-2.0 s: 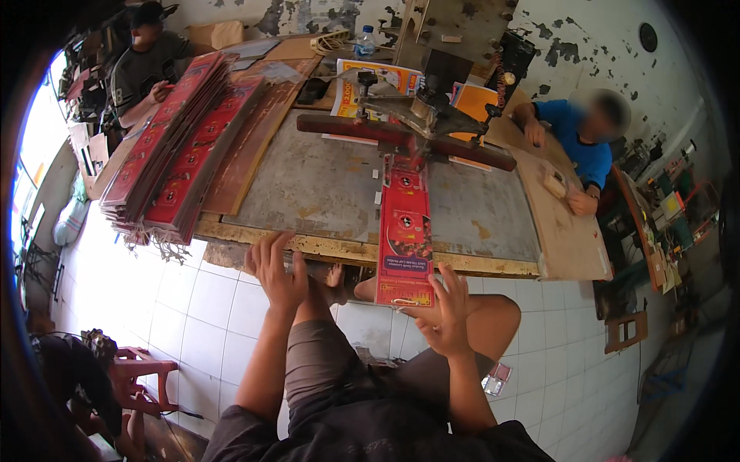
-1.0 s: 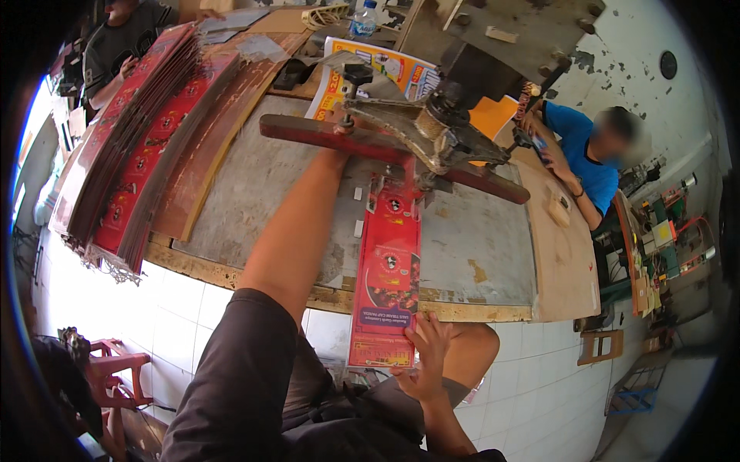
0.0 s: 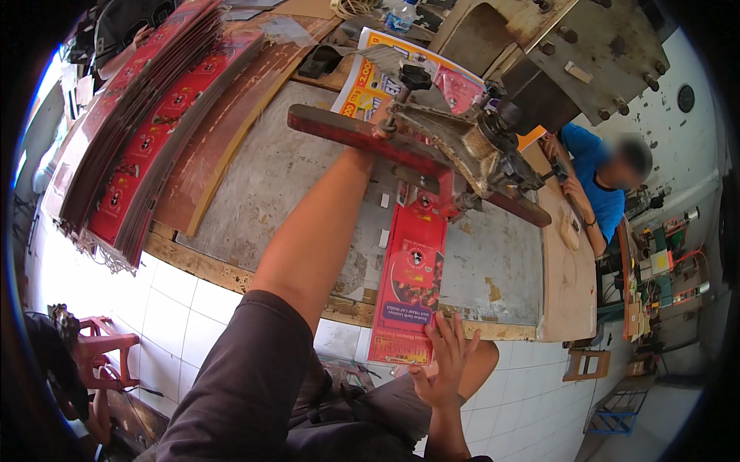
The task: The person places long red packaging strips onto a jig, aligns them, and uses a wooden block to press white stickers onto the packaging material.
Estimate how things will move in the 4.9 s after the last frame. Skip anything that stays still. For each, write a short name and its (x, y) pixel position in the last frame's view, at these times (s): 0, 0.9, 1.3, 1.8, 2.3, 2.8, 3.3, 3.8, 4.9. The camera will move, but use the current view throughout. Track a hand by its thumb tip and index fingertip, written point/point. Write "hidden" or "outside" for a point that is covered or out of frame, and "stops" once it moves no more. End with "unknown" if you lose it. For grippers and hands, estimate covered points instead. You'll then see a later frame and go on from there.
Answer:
long red packaging strip with string loop: (415, 249) (420, 248) (422, 246) (421, 245) (420, 239) (421, 233) (423, 237) (419, 232) (420, 241)
left hand: (411, 111)/(414, 106) (419, 112)/(424, 105) (422, 110)/(427, 98) (417, 114)/(423, 102) (414, 117)/(422, 103) (417, 119)/(421, 107) (418, 123)/(425, 110) (421, 121)/(423, 105) (379, 296)/(391, 263)
right hand: (408, 363)/(428, 326) (410, 354)/(434, 315) (417, 338)/(437, 301) (415, 337)/(437, 299) (416, 323)/(438, 285) (419, 313)/(439, 274) (419, 313)/(441, 274) (420, 308)/(441, 269) (412, 298)/(435, 265)

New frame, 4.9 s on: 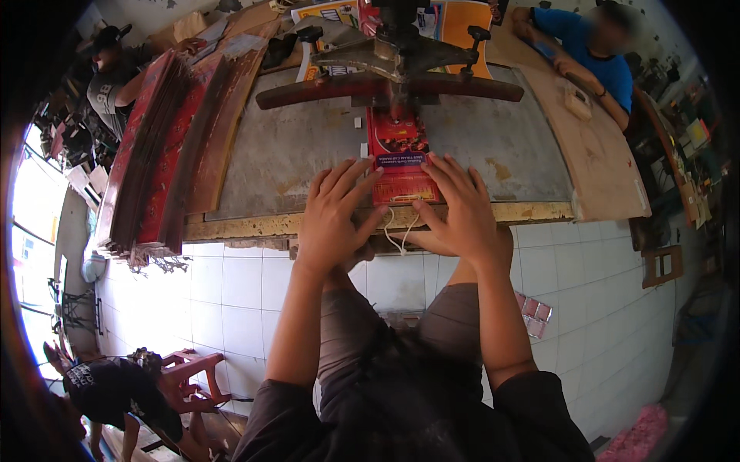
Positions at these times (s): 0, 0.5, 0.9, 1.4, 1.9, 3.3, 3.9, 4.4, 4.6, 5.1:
left hand: (381, 207)/(378, 172) (383, 212)/(380, 181) (384, 211)/(381, 181) (384, 210)/(382, 181) (384, 211)/(383, 183) (387, 210)/(382, 184) (382, 212)/(382, 183) (370, 210)/(376, 180) (368, 210)/(374, 180) (419, 239)/(414, 196)

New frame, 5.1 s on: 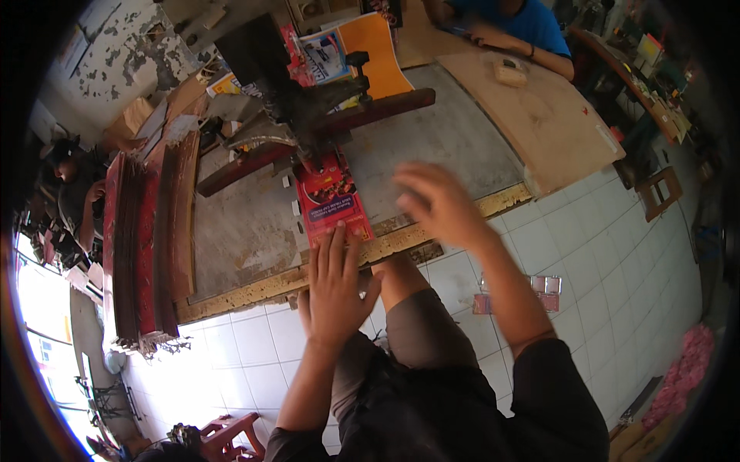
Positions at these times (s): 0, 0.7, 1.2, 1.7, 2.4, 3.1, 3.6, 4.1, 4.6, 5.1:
long red packaging strip with string loop: (327, 194) (329, 195) (337, 188) (331, 191) (336, 210) (337, 210) (336, 209) (339, 208) (333, 209) (333, 208)
wooden pressing block: (510, 73) (511, 72) (513, 81) (405, 220) (323, 177) (324, 185) (325, 183) (335, 180) (324, 182) (324, 182)
left hand: (376, 271)/(357, 234) (383, 276)/(361, 238) (384, 272)/(369, 231) (389, 272)/(370, 229) (391, 270)/(370, 228) (392, 274)/(376, 231) (394, 273)/(376, 229) (397, 271)/(374, 232) (387, 272)/(364, 233) (387, 272)/(363, 233)
right hand: (406, 197)/(404, 174) (499, 83)/(507, 61) (508, 95)/(504, 76) (443, 263)/(424, 221) (340, 205)/(323, 182) (345, 203)/(332, 183) (344, 202)/(333, 179) (367, 177)/(362, 158) (356, 186)/(353, 165) (356, 186)/(354, 162)

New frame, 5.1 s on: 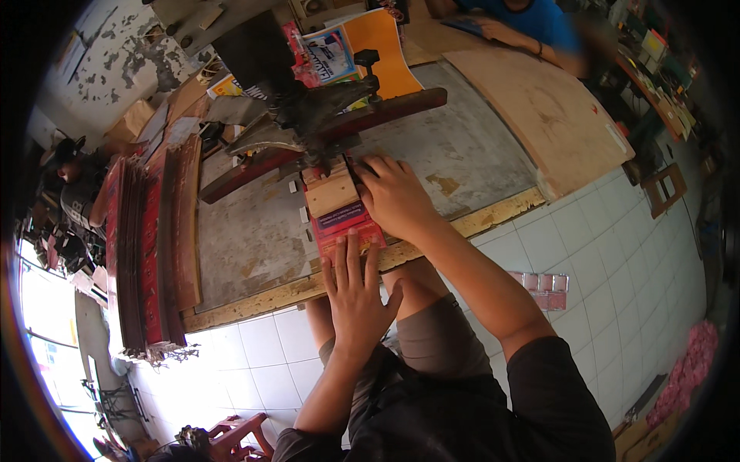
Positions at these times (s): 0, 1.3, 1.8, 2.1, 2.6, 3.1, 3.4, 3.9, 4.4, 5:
wooden pressing block: (330, 188) (339, 185) (316, 199) (319, 197) (331, 212) (509, 110) (520, 71) stops
left hand: (397, 279)/(372, 241) (404, 279)/(386, 240) (405, 277)/(387, 237) (404, 277)/(387, 238) (384, 303)/(372, 270) (259, 318)/(223, 311) (261, 303)/(223, 311) (267, 297)/(220, 320) (269, 296)/(222, 321) (271, 296)/(224, 324)
right hand: (363, 191)/(361, 167) (380, 177)/(372, 152) (357, 199)/(350, 178) (356, 203)/(348, 178) (371, 234)/(365, 209) (523, 118)/(526, 108) (532, 84)/(531, 72) stops

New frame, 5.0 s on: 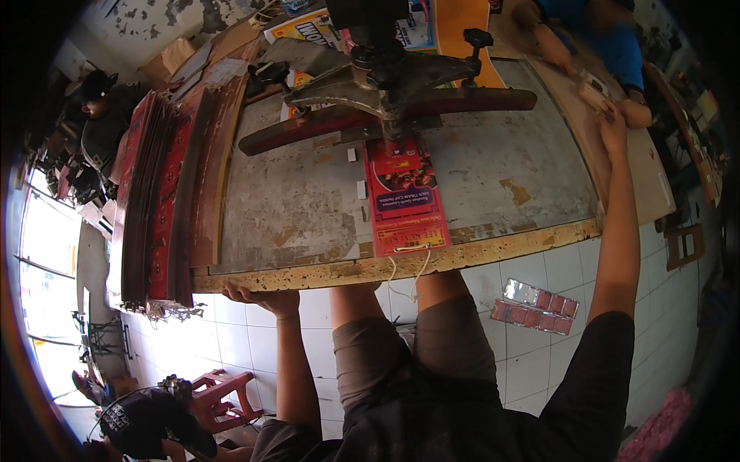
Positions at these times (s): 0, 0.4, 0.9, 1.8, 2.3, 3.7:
left hand: (293, 266)/(238, 290) (291, 265)/(238, 290) (291, 266)/(239, 290) (292, 267)/(239, 288) (284, 272)/(241, 282) (290, 269)/(262, 266)
right hand: (596, 109)/(604, 99) (596, 110)/(604, 100) (595, 111)/(604, 100) (596, 111)/(607, 101) (616, 111)/(618, 110) (423, 242)/(415, 206)

